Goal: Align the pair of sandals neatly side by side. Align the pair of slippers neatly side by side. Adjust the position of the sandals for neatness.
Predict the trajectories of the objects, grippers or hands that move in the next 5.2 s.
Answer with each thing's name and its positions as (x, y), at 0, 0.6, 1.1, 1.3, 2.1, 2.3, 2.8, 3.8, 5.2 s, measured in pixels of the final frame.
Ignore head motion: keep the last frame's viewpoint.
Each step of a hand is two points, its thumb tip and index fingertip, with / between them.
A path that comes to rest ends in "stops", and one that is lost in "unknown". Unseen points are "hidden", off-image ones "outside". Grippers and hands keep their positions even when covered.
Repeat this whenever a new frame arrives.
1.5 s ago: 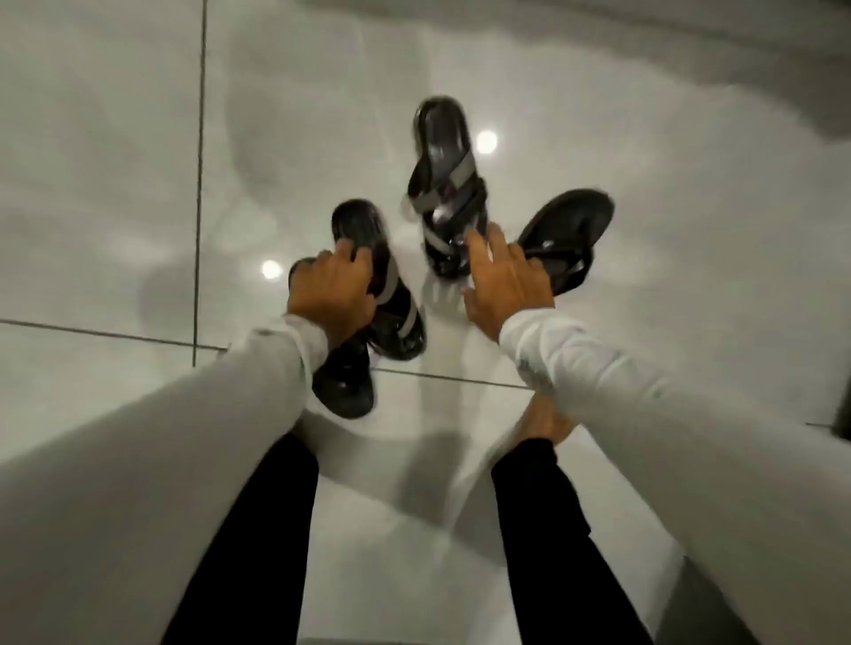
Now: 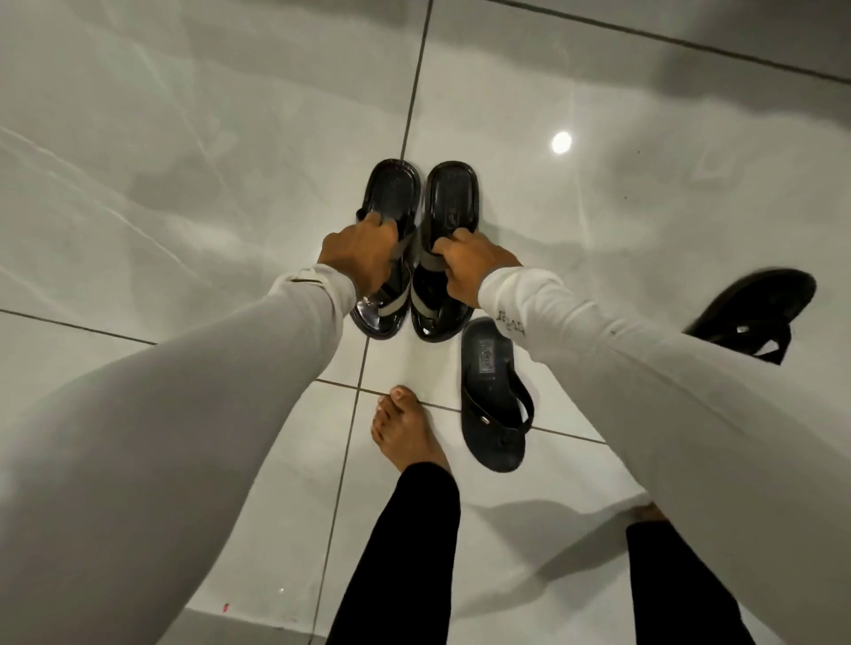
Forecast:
black sandal with grey straps: (386, 249) (384, 247) (384, 247) (384, 247) (384, 247) (384, 247) (384, 247) (384, 247) (446, 168)
black sandal with grey straps: (445, 250) (449, 250) (449, 250) (449, 250) (449, 250) (449, 250) (449, 250) (449, 250) (514, 171)
black flip-flop slipper: (493, 394) (492, 391) (546, 343) (584, 311) (604, 320) (636, 300) (804, 223) (841, 216) (841, 216)
black flip-flop slipper: (742, 327) (742, 327) (734, 342) (719, 354) (694, 328) (728, 309) outside outside outside
left hand: (377, 257)/(383, 235) (538, 418)/(527, 389) (592, 397)/(588, 363) (616, 365)/(621, 343) (637, 370)/(646, 322) (673, 350)/(680, 303) (847, 275)/outside (655, 305)/(648, 226) (483, 172)/(473, 166)
right hand: (451, 276)/(439, 249) (699, 380)/(724, 349) (761, 354)/(785, 328) (750, 363)/(769, 364) (675, 380)/(693, 328) (708, 358)/(733, 311) outside (739, 298)/(764, 218) (537, 182)/(535, 155)

